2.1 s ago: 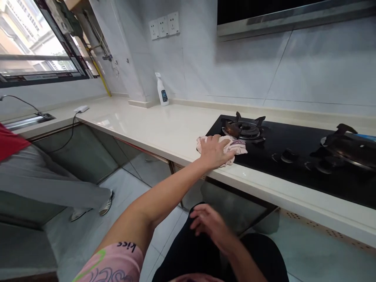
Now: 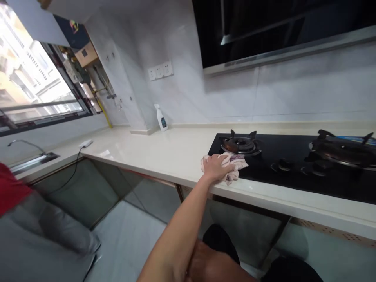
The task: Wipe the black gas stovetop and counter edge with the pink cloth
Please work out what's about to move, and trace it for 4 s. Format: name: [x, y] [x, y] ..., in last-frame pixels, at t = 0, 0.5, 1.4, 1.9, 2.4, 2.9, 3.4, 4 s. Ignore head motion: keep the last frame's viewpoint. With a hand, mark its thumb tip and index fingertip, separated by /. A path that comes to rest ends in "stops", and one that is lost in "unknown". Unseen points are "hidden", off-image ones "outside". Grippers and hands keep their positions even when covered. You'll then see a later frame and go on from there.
pink cloth: [224, 166] [222, 164] [215, 168] [207, 171] [209, 169] [205, 170] [208, 160] [196, 140]
left hand: [235, 165]/[228, 156] [227, 169]/[226, 157] [189, 164]/[191, 154] [200, 169]/[204, 163] [203, 170]/[205, 161] [222, 169]/[219, 172] [204, 130]/[204, 134] [166, 87]/[166, 94]
right hand: [182, 265]/[172, 264] [241, 163]/[234, 159] [238, 169]/[234, 165] [223, 178]/[216, 173] [224, 163]/[225, 167] [225, 158]/[225, 160] [233, 163]/[231, 161] [225, 114]/[228, 122]

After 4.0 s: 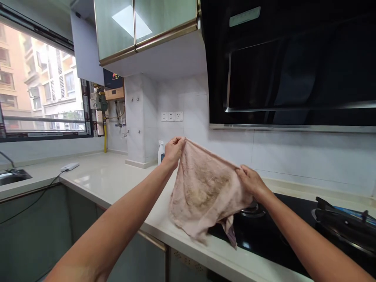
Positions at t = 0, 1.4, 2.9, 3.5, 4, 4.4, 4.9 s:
pink cloth: [206, 192] [190, 195] [186, 205] [189, 206] [195, 199] [202, 202] [208, 198]
left hand: [186, 138]/[183, 142] [153, 134]/[147, 135] [164, 187]/[156, 190] [169, 207]/[164, 207] [193, 175]/[189, 179] [208, 190]/[201, 186] [223, 199]/[215, 191]
right hand: [235, 170]/[238, 178] [226, 143]/[227, 146] [220, 184]/[215, 181] [279, 249]/[274, 247] [285, 264]/[277, 256] [287, 268]/[277, 258] [284, 263]/[276, 258]

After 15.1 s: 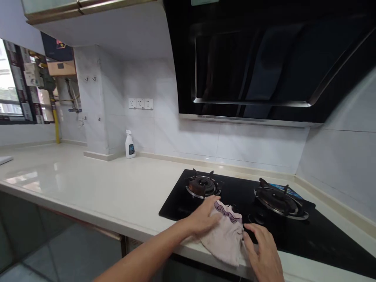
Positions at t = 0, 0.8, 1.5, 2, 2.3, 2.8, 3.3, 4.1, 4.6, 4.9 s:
pink cloth: [223, 233] [215, 227] [342, 245] [324, 238] [294, 244] [293, 232] [242, 199] [220, 178] [243, 195] [238, 202]
left hand: [220, 216]/[220, 199] [175, 196]/[176, 191] [175, 196]/[176, 191] [176, 195]/[176, 191] [176, 196]/[176, 191] [176, 197]/[176, 192] [175, 198]/[176, 193] [176, 201]/[177, 195] [177, 198]/[177, 193] [177, 198]/[177, 193]
right hand: [242, 233]/[240, 225] [213, 222]/[217, 224] [329, 235]/[329, 234] [304, 221]/[313, 226] [281, 224]/[282, 214] [277, 213]/[271, 210] [235, 188]/[235, 188] [218, 175]/[218, 174] [232, 191]/[233, 189] [230, 201]/[231, 198]

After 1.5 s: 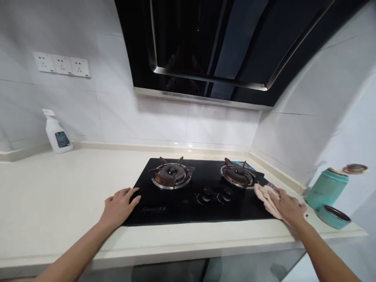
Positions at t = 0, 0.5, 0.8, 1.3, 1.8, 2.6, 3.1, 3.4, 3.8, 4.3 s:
pink cloth: [277, 202] [268, 201] [251, 213] [249, 202] [210, 182] [189, 164] [211, 179] [207, 187] [183, 203] [188, 220]
right hand: [271, 197]/[270, 196] [256, 191]/[261, 193] [242, 199]/[242, 189] [238, 189]/[233, 187] [204, 173]/[204, 173] [187, 162]/[186, 161] [201, 176]/[202, 174] [200, 187]/[200, 184] [182, 211]/[178, 201] [182, 224]/[181, 218]

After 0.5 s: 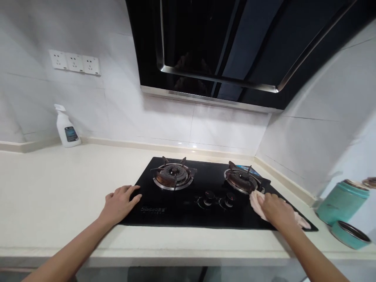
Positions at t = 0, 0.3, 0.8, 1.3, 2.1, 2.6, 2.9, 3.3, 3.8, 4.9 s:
pink cloth: [273, 209] [254, 220] [252, 208] [212, 185] [192, 165] [213, 181] [208, 189] [183, 204] [187, 223] [225, 189]
right hand: [261, 198]/[266, 200] [245, 205]/[245, 195] [242, 194]/[236, 191] [206, 175]/[206, 174] [190, 162]/[189, 161] [203, 178]/[204, 175] [201, 189]/[202, 186] [182, 213]/[178, 202] [181, 226]/[180, 219] [222, 183]/[224, 185]

